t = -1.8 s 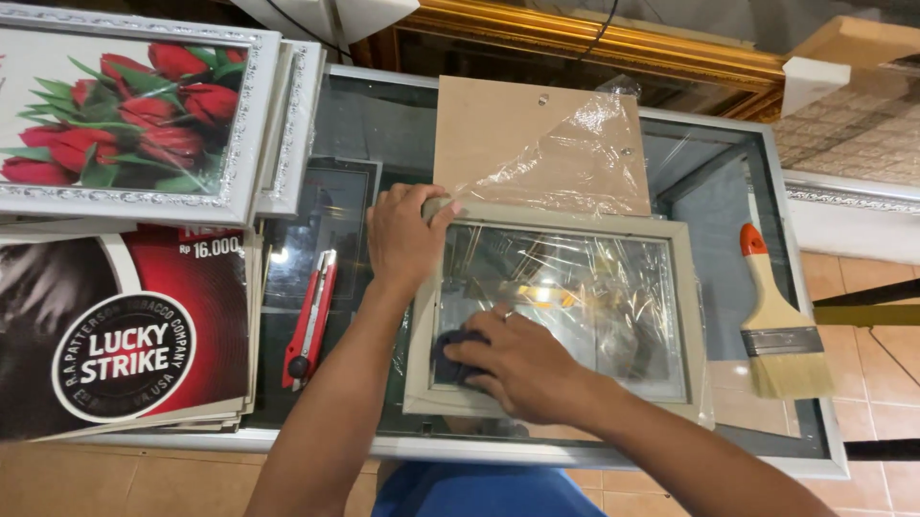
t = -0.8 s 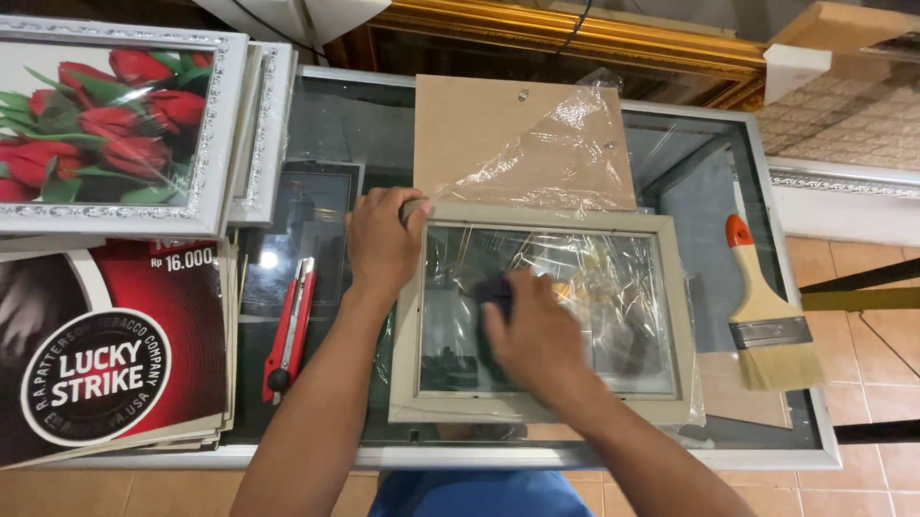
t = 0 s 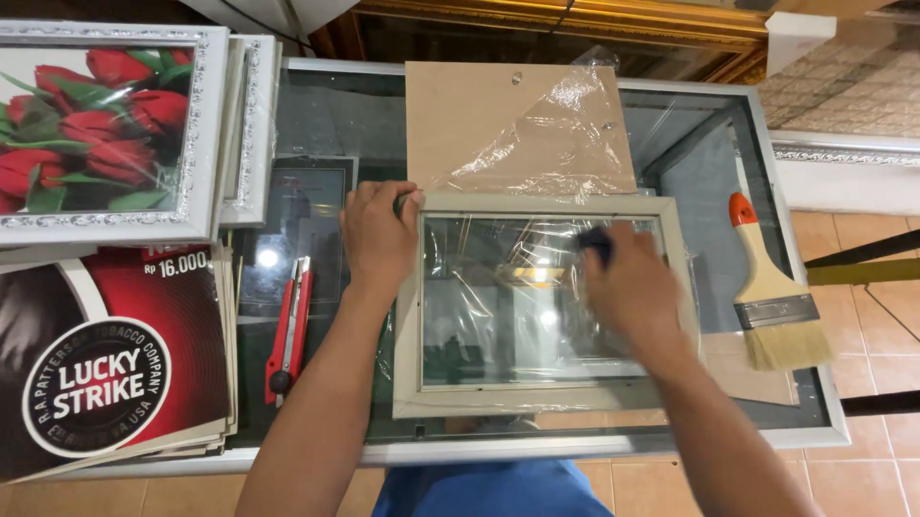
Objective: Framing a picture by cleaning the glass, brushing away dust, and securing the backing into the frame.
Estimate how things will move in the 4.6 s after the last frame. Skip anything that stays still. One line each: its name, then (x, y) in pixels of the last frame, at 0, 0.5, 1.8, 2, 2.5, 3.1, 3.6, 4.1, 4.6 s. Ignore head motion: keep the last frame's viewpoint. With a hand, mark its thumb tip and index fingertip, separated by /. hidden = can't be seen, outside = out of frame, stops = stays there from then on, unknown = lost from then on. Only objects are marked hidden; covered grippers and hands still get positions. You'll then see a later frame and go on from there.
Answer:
dark blue cloth: (595, 247) (429, 223) (640, 236) (660, 246) (437, 224) (651, 306) (497, 361) (665, 297) (529, 297)
right hand: (588, 256)/(609, 245) (428, 236)/(432, 215) (641, 249)/(636, 229) (662, 257)/(665, 233) (445, 236)/(457, 220) (667, 327)/(650, 304) (507, 388)/(489, 376) (655, 306)/(678, 283) (530, 318)/(544, 283)

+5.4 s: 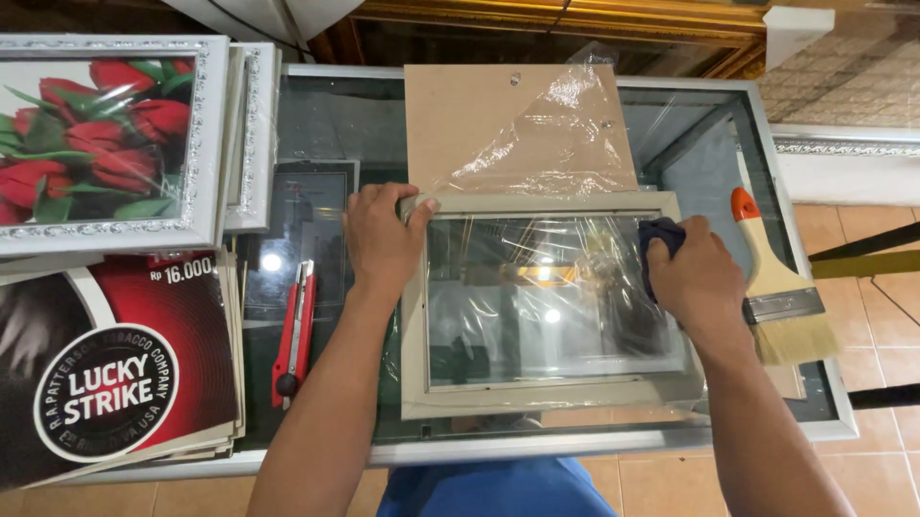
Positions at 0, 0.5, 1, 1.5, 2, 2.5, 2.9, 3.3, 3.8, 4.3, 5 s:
dark blue cloth: (658, 244) (435, 246) (437, 242) (657, 238) (668, 367) (456, 351) (613, 273) (497, 258) (465, 254) (458, 383) (597, 243)
left hand: (432, 206)/(415, 197) (417, 205)/(415, 200) (419, 205)/(413, 193) (424, 209)/(414, 197) (423, 208)/(412, 198) (428, 209)/(414, 200) (428, 210)/(414, 202) (428, 210)/(416, 202) (413, 198)/(415, 199) (413, 202)/(416, 198) (424, 207)/(418, 198)
right hand: (657, 246)/(685, 238) (449, 267)/(441, 242) (450, 260)/(438, 225) (662, 238)/(658, 227) (678, 380)/(671, 363) (460, 362)/(445, 330) (606, 287)/(633, 276) (499, 270)/(516, 244) (467, 273)/(467, 241) (481, 398)/(457, 388) (605, 254)/(596, 230)

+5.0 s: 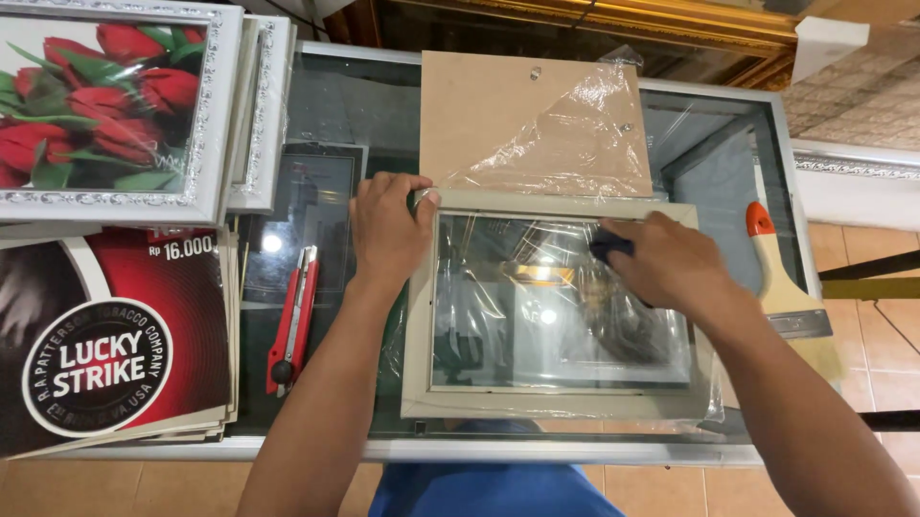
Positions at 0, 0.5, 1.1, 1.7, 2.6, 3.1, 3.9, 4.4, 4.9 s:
dark blue cloth: (609, 246) (467, 281) (538, 270) (504, 241) (455, 264) (433, 274) (500, 300) (657, 291) (442, 330)
beige picture frame with glass: (558, 303) (554, 301) (568, 302) (568, 302) (525, 309) (532, 308) (546, 314) (533, 311) (535, 311)
left hand: (434, 199)/(428, 189) (431, 197)/(422, 189) (511, 249)/(540, 202) (506, 231)/(514, 187) (663, 268)/(647, 244) (441, 268)/(408, 257) (509, 299)/(481, 289) (681, 310)/(656, 285) (451, 325)/(423, 304)
right hand: (617, 258)/(609, 232) (467, 305)/(486, 278) (548, 270)/(541, 233) (564, 246)/(584, 204) (659, 226)/(648, 199) (660, 224)/(647, 206) (645, 221)/(655, 206) (635, 225)/(653, 212) (636, 223)/(652, 210)

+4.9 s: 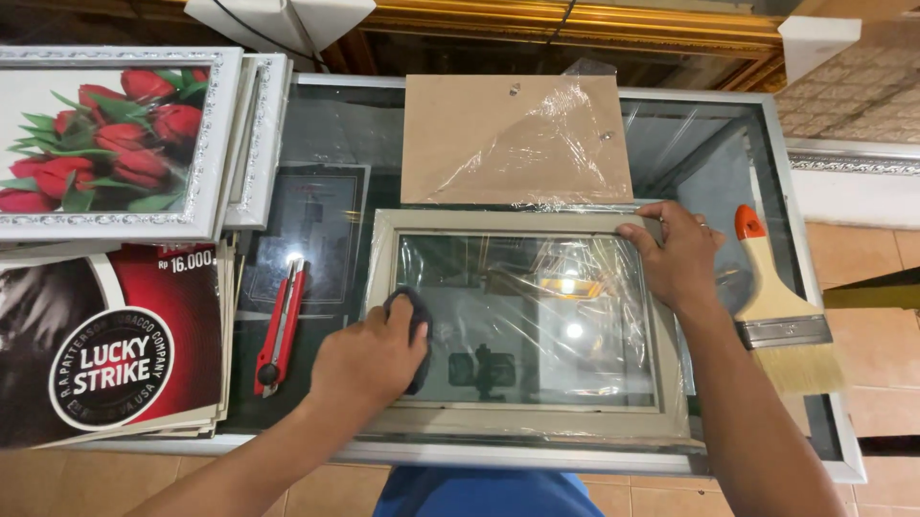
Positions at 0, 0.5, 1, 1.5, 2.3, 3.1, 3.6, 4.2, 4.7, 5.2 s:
dark blue cloth: (411, 333) (637, 328) (493, 297) (467, 283) (604, 251) (625, 413) (624, 267) (546, 262) (406, 292) (697, 162)
left hand: (420, 329)/(395, 308) (652, 346)/(631, 314) (513, 320)/(491, 302) (470, 272)/(450, 268) (622, 253)/(604, 248) (655, 399)/(644, 387) (598, 290)/(603, 247) (383, 214)/(383, 213) stops
right hand: (618, 231)/(636, 218) (623, 229)/(640, 215) (622, 228)/(641, 214) (624, 231)/(641, 218) (648, 223)/(638, 212) (655, 221)/(639, 215) (614, 275)/(625, 226) (533, 277)/(554, 246) (413, 318)/(396, 284) (687, 173)/(712, 136)

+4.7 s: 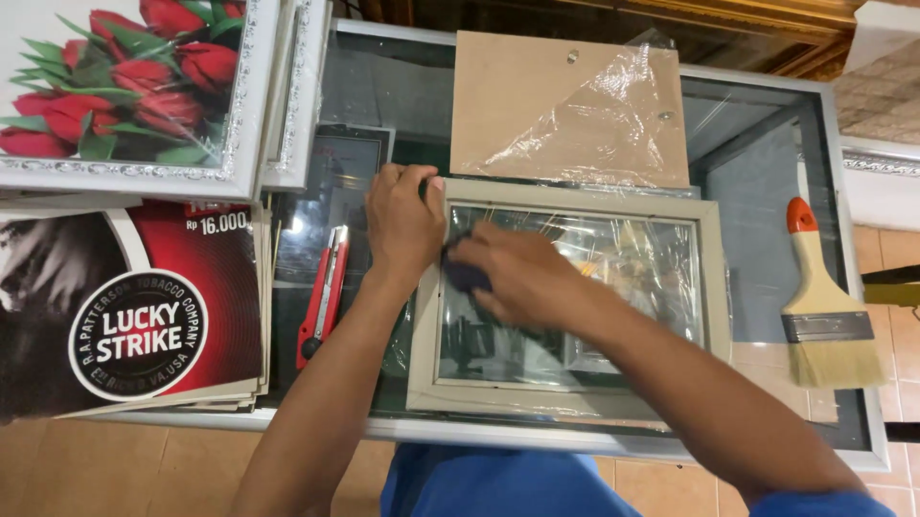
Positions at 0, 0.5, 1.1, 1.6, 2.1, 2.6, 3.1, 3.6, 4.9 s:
dark blue cloth: (464, 267) (782, 147) (768, 155) stops
wide paintbrush with orange-tipped handle: (822, 299) (812, 299) (800, 300) (582, 235) (784, 248) (735, 302) (556, 351) (842, 339) (603, 224)
left hand: (438, 183)/(434, 179) (435, 183)/(435, 179) (438, 187)/(433, 181) (440, 194)/(436, 186) (447, 195)/(440, 178) (449, 200)/(437, 178) (445, 199)/(433, 172) (447, 196)/(431, 172) (455, 200)/(435, 179)
right hand: (478, 295)/(459, 259) (772, 157)/(804, 120) (791, 277)/(810, 283) (561, 226)/(554, 203) (761, 224)/(792, 255) (737, 288)/(719, 272) (552, 350)/(534, 318) (815, 341)/(818, 303) (596, 243)/(585, 225)

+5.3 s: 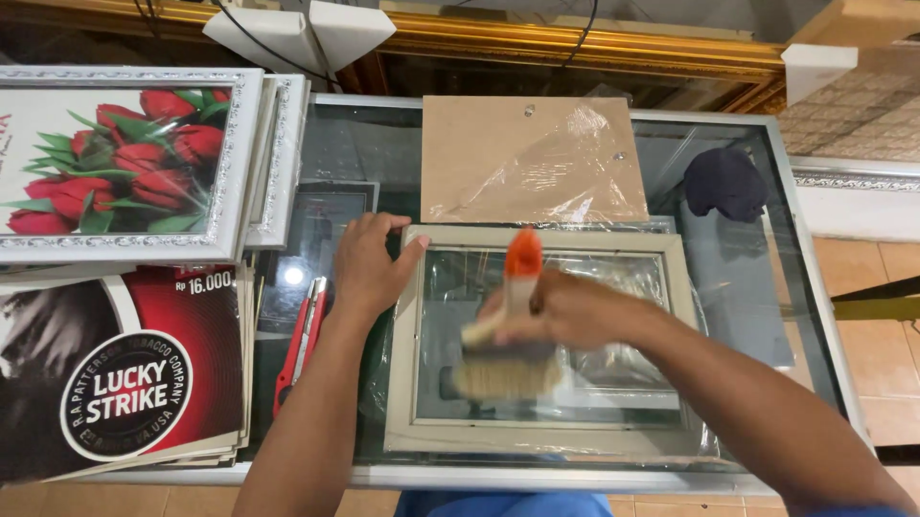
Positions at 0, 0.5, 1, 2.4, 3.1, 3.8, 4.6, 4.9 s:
wide paintbrush with orange-tipped handle: (515, 322) (457, 423) (533, 305) (527, 243) (647, 288) (632, 345) (466, 353) (506, 251)
left hand: (423, 246)/(406, 226) (400, 233)/(393, 208) (524, 316)/(521, 254) (535, 258)/(548, 228) (663, 309)/(668, 278) (653, 374)/(656, 337) (457, 376)/(488, 352) (514, 279)/(529, 249)
right hand: (511, 344)/(498, 324) (462, 431)/(425, 414) (532, 313)/(557, 239) (681, 209)/(652, 207) (713, 203)/(659, 206) (695, 201)/(658, 207) (688, 202)/(658, 207) (685, 206)/(654, 209)

